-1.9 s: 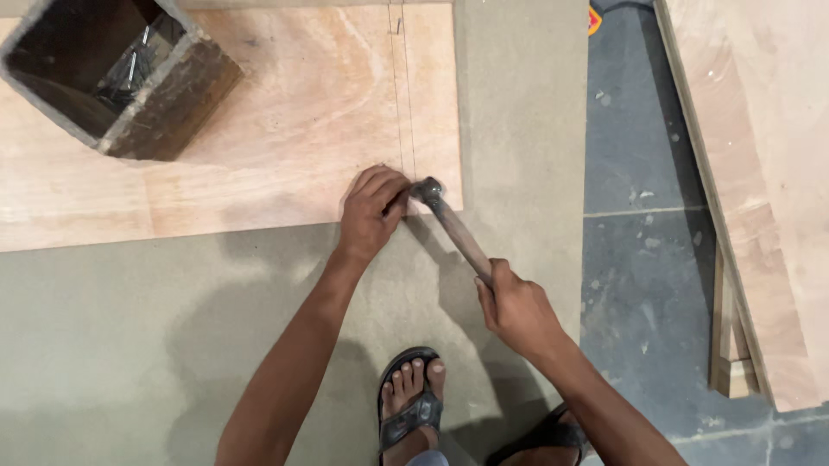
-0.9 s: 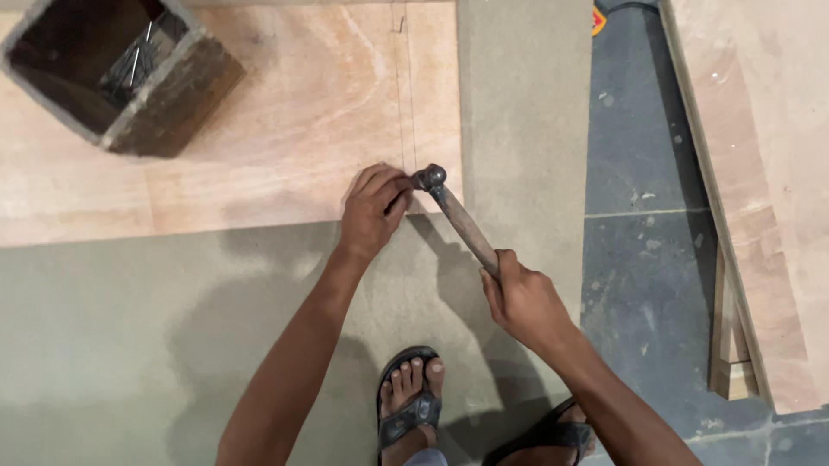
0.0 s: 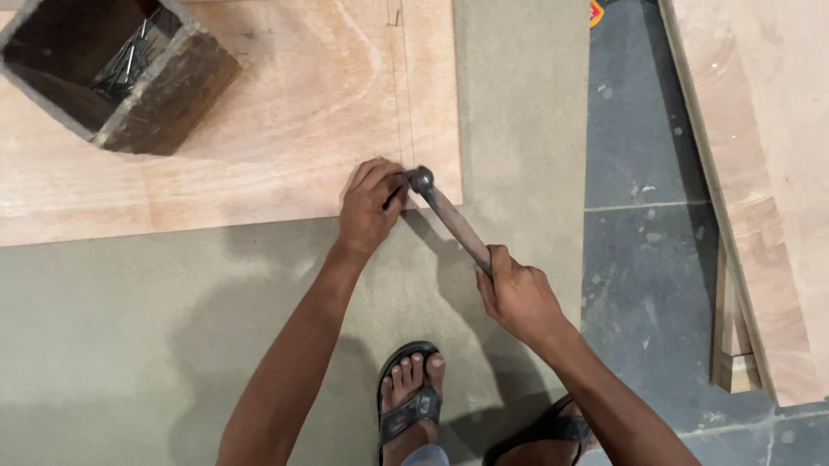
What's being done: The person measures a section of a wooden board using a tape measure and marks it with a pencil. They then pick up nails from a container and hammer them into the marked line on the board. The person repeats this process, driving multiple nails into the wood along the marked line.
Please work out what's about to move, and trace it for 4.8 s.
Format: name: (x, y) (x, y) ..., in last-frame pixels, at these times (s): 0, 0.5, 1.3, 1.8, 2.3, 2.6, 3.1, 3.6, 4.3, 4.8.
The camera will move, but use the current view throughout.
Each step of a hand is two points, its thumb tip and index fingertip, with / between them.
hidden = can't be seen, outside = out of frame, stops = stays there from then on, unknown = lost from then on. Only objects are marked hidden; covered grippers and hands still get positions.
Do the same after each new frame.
ball-peen hammer with wooden handle: (462, 229) (457, 232) (502, 106) (454, 94) (455, 94) (476, 83) (470, 99) (360, 158) outside outside
square wooden box of nails: (117, 65) (117, 65) (117, 65) (117, 65) (117, 65) (117, 65) (135, 132) (145, 165) (20, 126) outside
steel nail: (408, 181) (406, 180) (398, 201) (398, 201) (398, 201) (398, 201) (398, 201) (398, 201) hidden hidden
left hand: (402, 192)/(405, 178) (402, 190)/(404, 176) (387, 136)/(388, 105) (399, 90)/(381, 40) (396, 87)/(377, 34) (397, 86)/(378, 33) (228, 166)/(192, 138) (198, 224)/(186, 194) (71, 147)/(71, 155) outside
right hand: (479, 269)/(491, 252) (477, 271)/(487, 254) (496, 186)/(504, 175) (472, 159)/(488, 138) (467, 154)/(482, 133) (472, 151)/(485, 139) (443, 119)/(466, 105) (337, 165)/(336, 134) (222, 11)/outside (219, 1)/outside

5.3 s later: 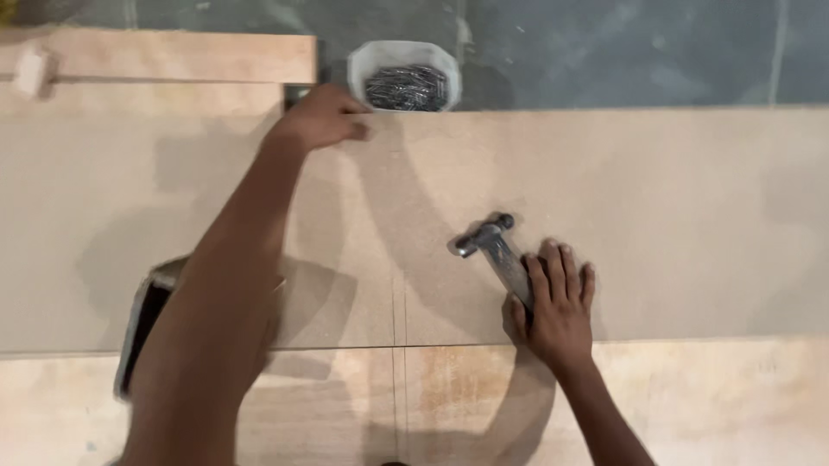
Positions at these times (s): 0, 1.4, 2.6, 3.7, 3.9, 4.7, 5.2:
ball-peen hammer with wooden handle: (518, 285) (473, 276) (490, 253) (509, 267) stops
steel nail: hidden hidden (439, 213) (451, 201) (453, 202) (450, 205) (447, 207)
left hand: (375, 132)/(375, 109) (231, 382)/(222, 373) (435, 217)/(434, 211) (444, 209)/(447, 199) (448, 210)/(448, 201) (445, 210)/(447, 200) (441, 214)/(443, 204)
right hand: (516, 294)/(534, 252) (462, 266)/(497, 243) (475, 244)/(509, 226) (497, 273)/(492, 267) stops

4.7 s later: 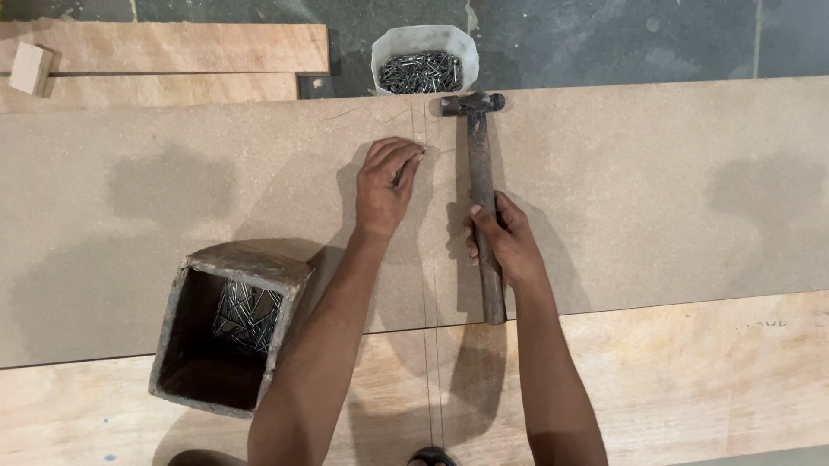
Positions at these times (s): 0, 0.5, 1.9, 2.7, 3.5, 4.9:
ball-peen hammer with wooden handle: (483, 199) (482, 200) (488, 194) (490, 197) (505, 204) (485, 209)
steel nail: (422, 151) (412, 148) (408, 137) (412, 138) (423, 140) (395, 143)
right hand: (472, 205)/(468, 202) (471, 207)/(467, 205) (478, 202)/(471, 200) (483, 204)/(475, 201) (497, 225)/(504, 191) (504, 257)/(508, 202)

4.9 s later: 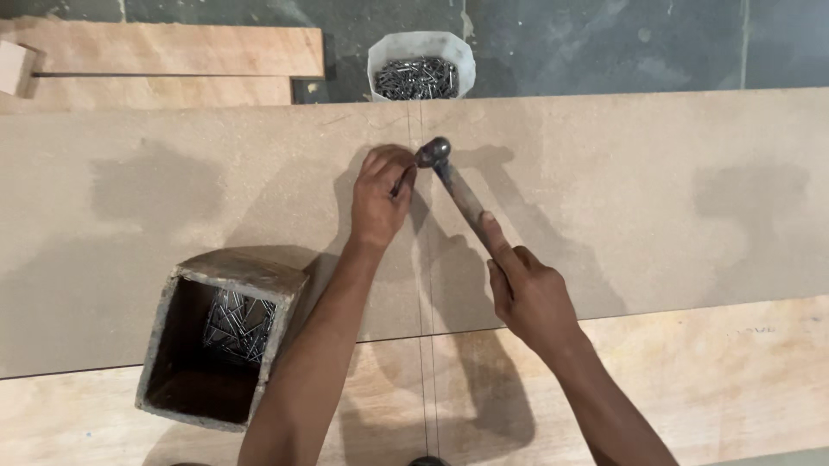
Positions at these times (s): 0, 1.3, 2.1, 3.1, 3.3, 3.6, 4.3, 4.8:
ball-peen hammer with wooden handle: (478, 220) (477, 217) (502, 241) (340, 315) (406, 285) (573, 312) (622, 305) (625, 305)
steel nail: (416, 162) (418, 162) (550, 121) stops
steel nail: hidden hidden hidden hidden hidden (224, 377) (550, 286) (527, 285)
left hand: (412, 169)/(410, 160) (412, 168)/(413, 158) (395, 188)/(394, 165) unknown
right hand: (494, 267)/(501, 214) (489, 257)/(498, 206) (489, 262)/(497, 241) (331, 327)/(335, 321) (388, 297)/(395, 287) (550, 330)/(565, 322) (608, 312)/(605, 316) (610, 311)/(609, 316)

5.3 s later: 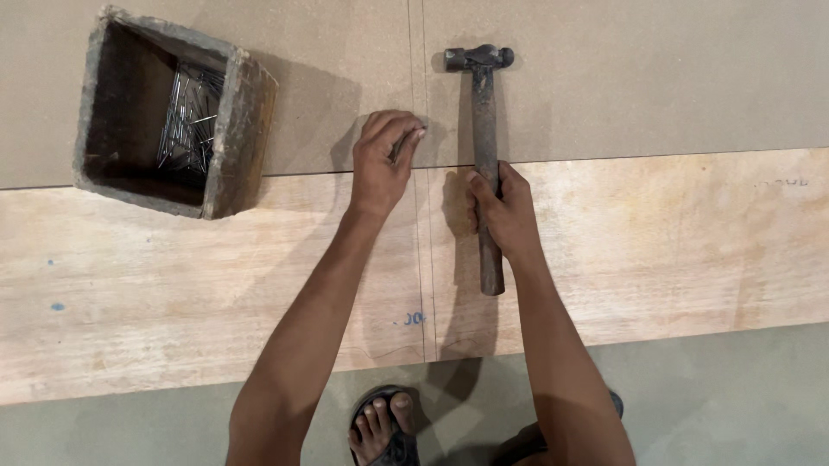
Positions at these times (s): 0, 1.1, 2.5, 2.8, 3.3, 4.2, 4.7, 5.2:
ball-peen hammer with wooden handle: (487, 163) (488, 158) (484, 172) (484, 170) (483, 168) (502, 188) stops
right hand: (470, 172)/(472, 180) (471, 169)/(474, 180) (468, 176)/(469, 185) (468, 176)/(470, 185) (467, 174)/(470, 183) (503, 227)/(515, 204) (507, 230)/(519, 208) (505, 234)/(518, 212)

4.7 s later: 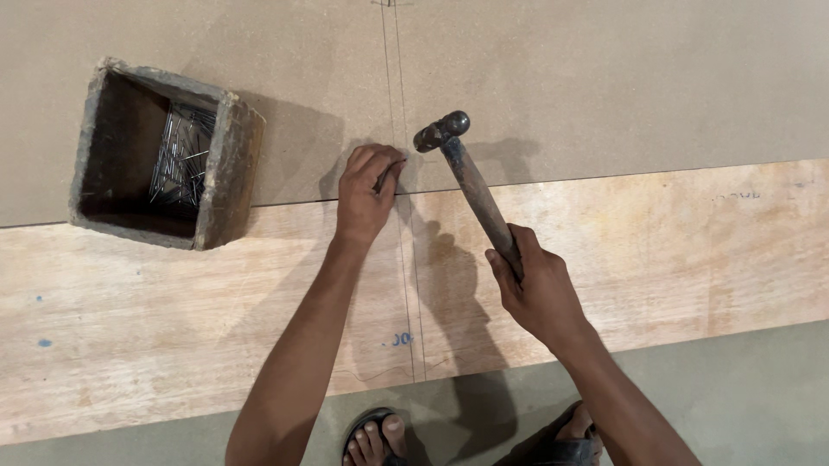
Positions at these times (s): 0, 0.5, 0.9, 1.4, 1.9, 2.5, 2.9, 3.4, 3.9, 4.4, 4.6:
ball-peen hammer with wooden handle: (487, 215) (484, 217) (497, 215) (496, 216) (493, 217) (512, 222) (482, 217) (498, 233) (496, 248) (464, 239) (462, 226)
right hand: (490, 255)/(501, 232) (489, 258)/(500, 236) (504, 268)/(522, 238) (502, 266)/(517, 244) (502, 268)/(517, 248) (499, 269)/(519, 249) (485, 270)/(501, 250) (487, 272)/(507, 252) (476, 272)/(494, 256) (471, 276)/(486, 264) (471, 279)/(489, 264)

